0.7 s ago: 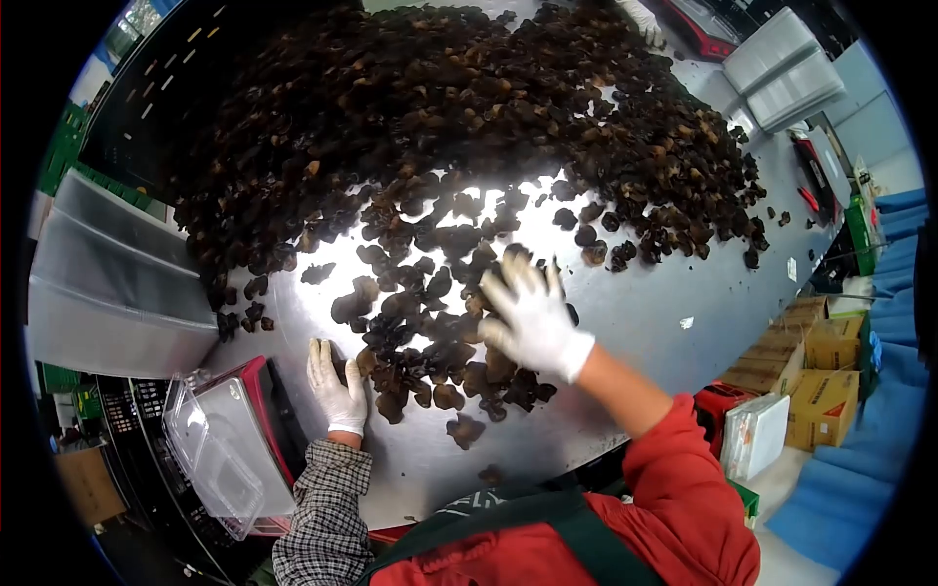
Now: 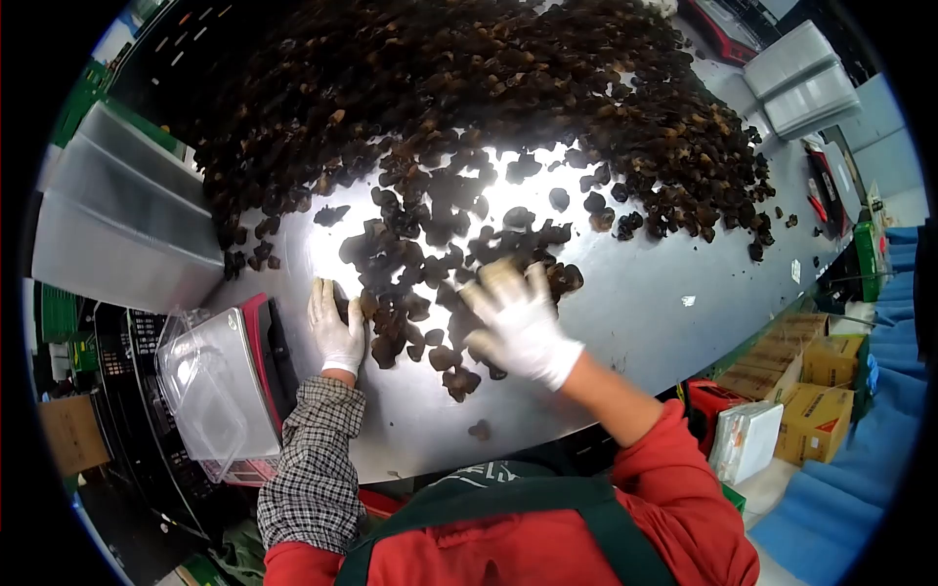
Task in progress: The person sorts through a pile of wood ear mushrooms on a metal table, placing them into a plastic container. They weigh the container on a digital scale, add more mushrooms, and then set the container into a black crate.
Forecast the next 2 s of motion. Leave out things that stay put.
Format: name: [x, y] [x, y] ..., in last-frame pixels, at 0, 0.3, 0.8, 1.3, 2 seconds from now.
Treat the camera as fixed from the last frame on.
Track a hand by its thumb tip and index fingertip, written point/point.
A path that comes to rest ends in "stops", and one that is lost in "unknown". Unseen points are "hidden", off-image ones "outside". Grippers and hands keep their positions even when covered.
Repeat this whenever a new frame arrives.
bunch of dark wood ear mushrooms: [447, 293] [459, 305] [438, 343] [449, 342] [449, 342]
right hand: [470, 338]/[471, 286] [511, 279]/[525, 234] [456, 265]/[451, 247] [468, 230]/[463, 215] [690, 396]/[696, 379]

